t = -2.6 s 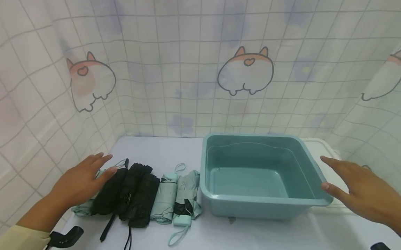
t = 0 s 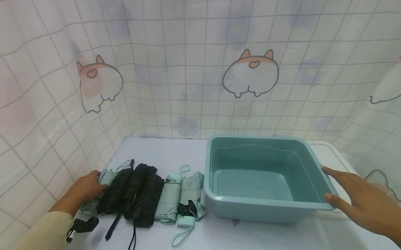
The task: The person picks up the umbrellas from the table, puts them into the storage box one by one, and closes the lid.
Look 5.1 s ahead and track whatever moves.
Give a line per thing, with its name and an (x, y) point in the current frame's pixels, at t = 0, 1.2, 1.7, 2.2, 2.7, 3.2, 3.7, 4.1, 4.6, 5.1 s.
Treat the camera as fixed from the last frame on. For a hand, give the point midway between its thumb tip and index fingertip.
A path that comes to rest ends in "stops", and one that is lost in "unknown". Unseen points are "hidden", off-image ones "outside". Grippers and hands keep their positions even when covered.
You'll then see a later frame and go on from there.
mint green folded umbrella: hidden (97, 190) (100, 184) (107, 179) (115, 175) (121, 171) (129, 169) (134, 167) (140, 166) (150, 164)

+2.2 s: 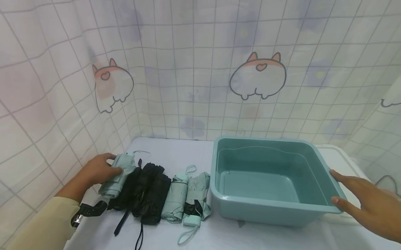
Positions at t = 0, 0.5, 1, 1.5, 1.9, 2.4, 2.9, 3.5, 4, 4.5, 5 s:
mint green folded umbrella: (118, 176) (126, 172) (132, 168) (138, 167) (144, 165) (150, 163) (159, 162) (166, 159) (173, 158) (178, 157) (186, 156)
left hand: (121, 162) (128, 158) (133, 156) (139, 153) (143, 152) (150, 149) (158, 147) (164, 144) (170, 143) (176, 142) (182, 142)

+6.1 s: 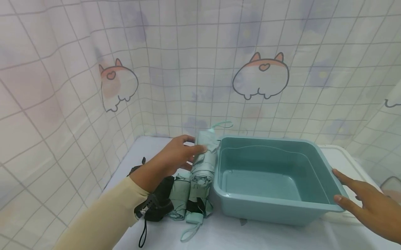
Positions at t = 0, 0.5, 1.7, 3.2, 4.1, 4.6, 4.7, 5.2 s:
mint green folded umbrella: (206, 158) (212, 158) (227, 158) (266, 184) stops
left hand: (200, 143) (207, 143) (220, 144) (232, 149) (208, 149) (197, 150) (194, 150) (177, 151)

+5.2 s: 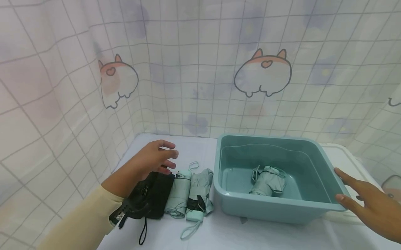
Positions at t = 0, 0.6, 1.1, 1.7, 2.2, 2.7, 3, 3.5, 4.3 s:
left hand: (177, 149) (157, 151) (145, 154) (135, 157) (130, 162) (129, 167) (129, 168) (130, 171) (133, 174)

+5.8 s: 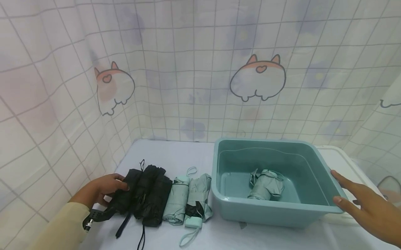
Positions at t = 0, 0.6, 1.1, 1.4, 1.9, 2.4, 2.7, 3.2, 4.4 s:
black folded umbrella: (125, 191) (125, 191) (123, 184) (124, 179) (127, 175) (135, 173) (140, 172) (146, 170) (158, 168)
left hand: (130, 183) (128, 182) (126, 175) (125, 172) (128, 168) (134, 166) (139, 164) (145, 162) (156, 159)

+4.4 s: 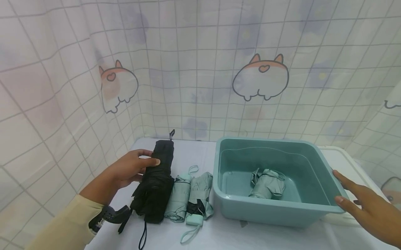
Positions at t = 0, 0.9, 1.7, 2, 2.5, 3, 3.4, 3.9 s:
black folded umbrella: (160, 165) (169, 164) (178, 165) (181, 165) (188, 166) (193, 166) (197, 167) (202, 168)
left hand: (158, 156) (167, 155) (176, 155) (179, 155) (185, 156) (191, 156) (195, 157) (199, 158)

